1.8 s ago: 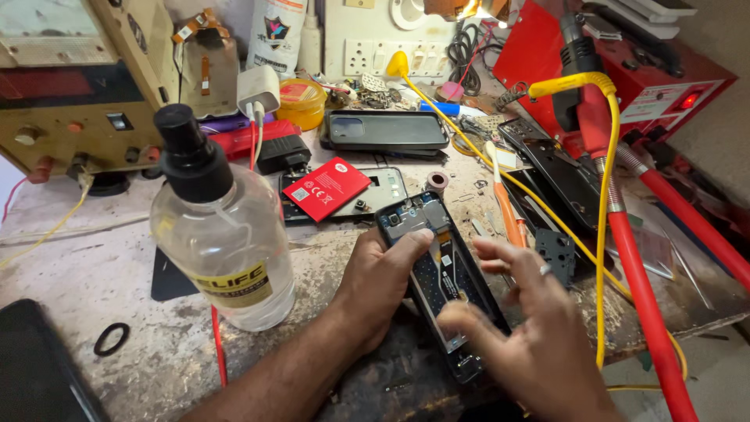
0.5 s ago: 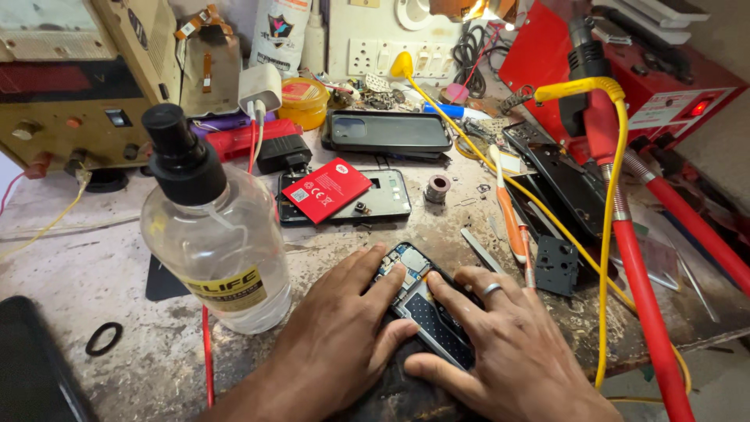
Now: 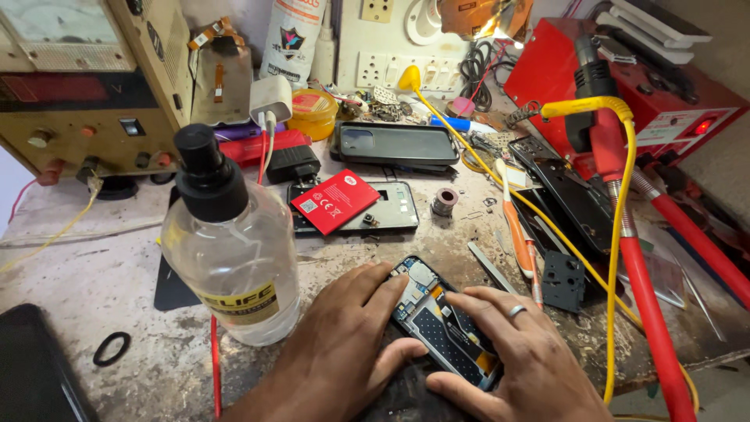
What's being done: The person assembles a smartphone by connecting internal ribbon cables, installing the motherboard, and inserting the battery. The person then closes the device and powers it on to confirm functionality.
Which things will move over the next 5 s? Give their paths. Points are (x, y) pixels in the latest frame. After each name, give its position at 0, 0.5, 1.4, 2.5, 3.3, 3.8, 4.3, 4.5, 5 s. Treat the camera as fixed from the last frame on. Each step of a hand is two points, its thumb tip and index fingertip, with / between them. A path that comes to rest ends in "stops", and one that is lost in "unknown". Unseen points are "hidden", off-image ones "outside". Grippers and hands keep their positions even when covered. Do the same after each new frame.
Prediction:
black itel smartphone: (443, 325) (449, 326) (452, 326) (449, 337) (459, 339) stops
red phone battery: (335, 200) (335, 200) (335, 200) (345, 182) (432, 306) (415, 271) (416, 254) stops
orange and white toothbrush: (513, 220) (513, 220) (513, 220) (513, 220) (518, 211) (580, 160) (487, 289) (484, 258) (486, 276)
left hand: (421, 349)/(398, 271) (417, 342)/(395, 276) (413, 334)/(399, 266) (405, 310)/(387, 256) (432, 321)/(446, 289) (416, 286)/(424, 259) (427, 259)/(446, 228) (421, 249)/(442, 220) (425, 259)/(438, 226)
right hand: (436, 382)/(454, 302) (456, 386)/(492, 295) (458, 384)/(503, 321) (334, 194)/(372, 152) (514, 197)/(525, 185) (567, 182)/(565, 154) (479, 317)/(487, 278) (478, 300)/(481, 249) (477, 311)/(485, 272)

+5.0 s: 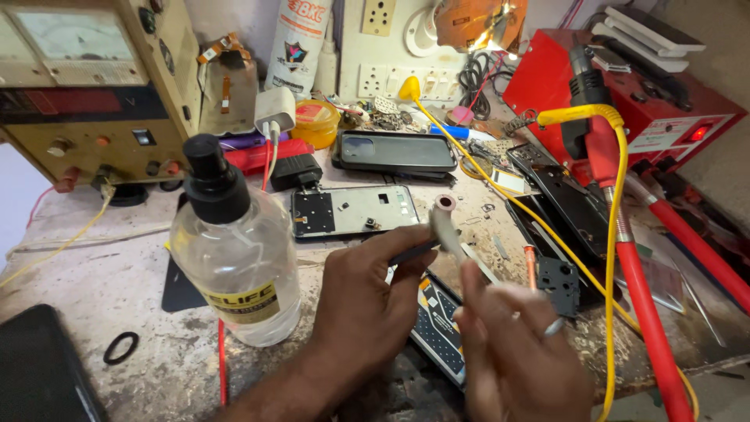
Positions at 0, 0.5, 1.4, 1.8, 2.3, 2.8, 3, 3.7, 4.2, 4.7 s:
red phone battery: (410, 252) (410, 240) (423, 254) (435, 275) (413, 249) (518, 258) (482, 314) (436, 324) stops
orange and white toothbrush: (471, 275) (511, 279) (530, 223) stops
left hand: (418, 261)/(430, 231) (410, 257)/(433, 222) (413, 263)/(421, 241) (420, 281)/(431, 266) (428, 247)/(419, 196) (400, 226)/(407, 250) (390, 231)/(383, 236) (378, 259)/(366, 229) (378, 264)/(361, 226) (381, 258)/(361, 215)
right hand: (467, 310)/(473, 273) (489, 295)/(498, 246) (446, 255)/(448, 246) (474, 170)/(466, 157) (520, 198)/(515, 228) (562, 266)/(550, 253) (538, 311)/(537, 283) (511, 373)/(467, 344) (484, 357)/(476, 347) (448, 381)/(462, 332)

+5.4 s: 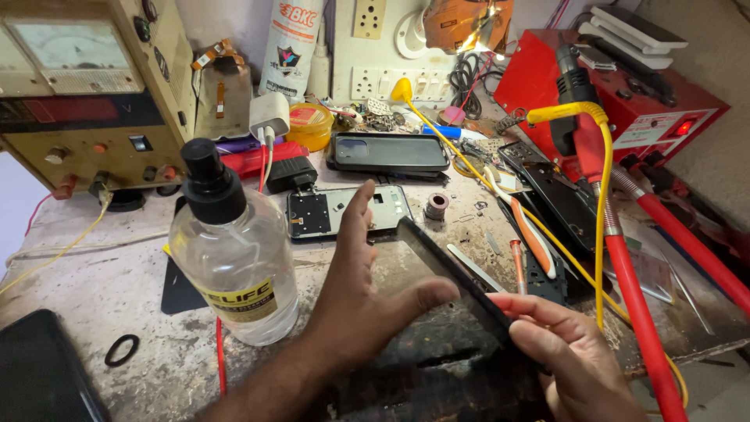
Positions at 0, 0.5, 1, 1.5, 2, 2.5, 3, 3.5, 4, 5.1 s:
black itel smartphone: (459, 285) (421, 266) (414, 258) (431, 262) (426, 259) (418, 252) (420, 249) (419, 256) (458, 273) (436, 259)
red phone battery: hidden hidden hidden hidden (431, 261) (419, 254) (419, 253) (423, 258) (451, 289) hidden
left hand: (444, 293)/(362, 189) (444, 287)/(371, 212) (458, 289)/(382, 209) (428, 265)/(425, 235) (447, 290)/(423, 231) (424, 260)/(438, 250) (425, 269)/(432, 244) (426, 272)/(430, 243) (452, 319)/(453, 249) (465, 298)/(416, 210)
right hand: (520, 329)/(493, 305) (465, 325)/(441, 297) (430, 343)/(432, 291) (456, 318)/(444, 281) (442, 322)/(468, 276) (470, 315)/(488, 293) (463, 311)/(499, 292) (450, 329)/(477, 294) (472, 257)/(447, 224) (473, 259)/(459, 257)

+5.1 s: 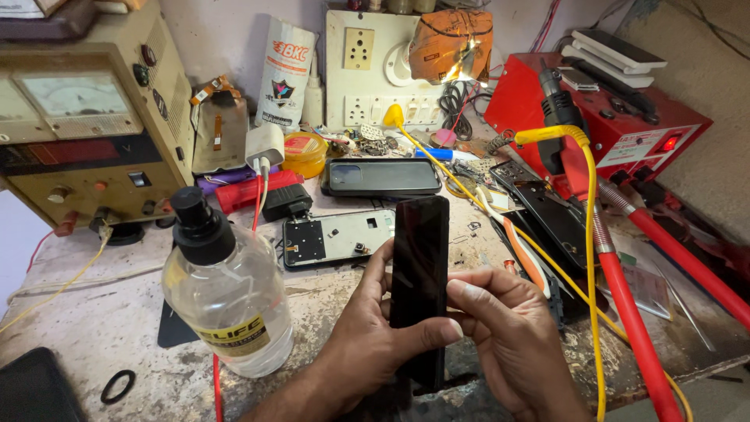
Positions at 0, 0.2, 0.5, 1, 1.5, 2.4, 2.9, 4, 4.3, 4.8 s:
black itel smartphone: (420, 293) (419, 296) (417, 313) stops
left hand: (454, 328)/(407, 238) (447, 321)/(410, 253) (414, 245)/(394, 227) (440, 254)/(414, 218) (432, 242)/(413, 224) (433, 250)/(411, 218) (434, 247)/(411, 218) stops
right hand: (464, 286)/(451, 284) (454, 301)/(446, 276) (446, 300)/(439, 277) (461, 309)/(446, 288) (457, 297)/(438, 291) (455, 298)/(452, 301) (455, 295)/(455, 298) stops

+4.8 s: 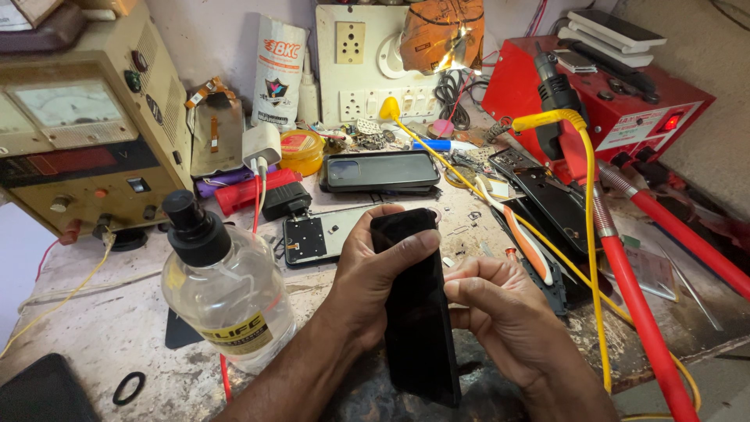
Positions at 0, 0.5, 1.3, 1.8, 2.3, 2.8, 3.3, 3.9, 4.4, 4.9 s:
black itel smartphone: (416, 305) (417, 304) (435, 288) (452, 278) (461, 270) (461, 271) (465, 271) (466, 270) (463, 273) (460, 275)
left hand: (429, 235)/(407, 211) (427, 236)/(401, 209) (412, 245)/(413, 218) (447, 286)/(427, 229) (451, 305)/(447, 242) (449, 300)/(459, 258) (452, 301)/(465, 255) (452, 303)/(462, 255) (450, 307)/(459, 254) (445, 293)/(462, 264)
right hand: (455, 283)/(456, 288) (455, 284)/(455, 287) (463, 327)/(448, 292) (487, 306)/(471, 277) (488, 307)/(475, 278) (485, 302)/(474, 277) (484, 300)/(473, 276) (485, 300)/(474, 277) (494, 297)/(473, 279) (495, 296)/(472, 277)

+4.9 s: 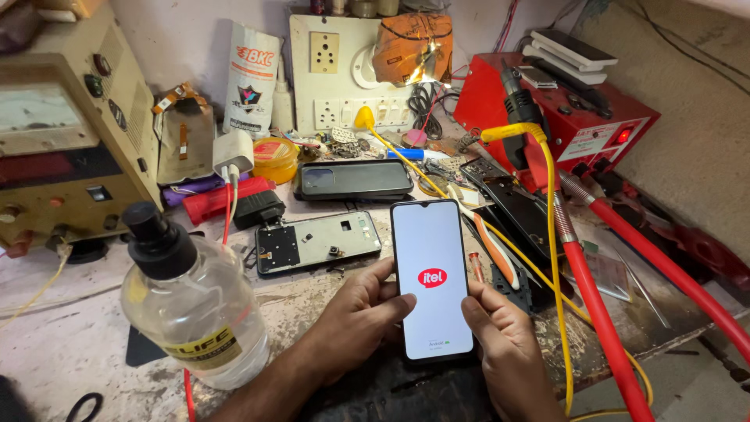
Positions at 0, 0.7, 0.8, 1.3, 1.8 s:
left hand: (416, 298)/(432, 269) (413, 286)/(433, 270) stops

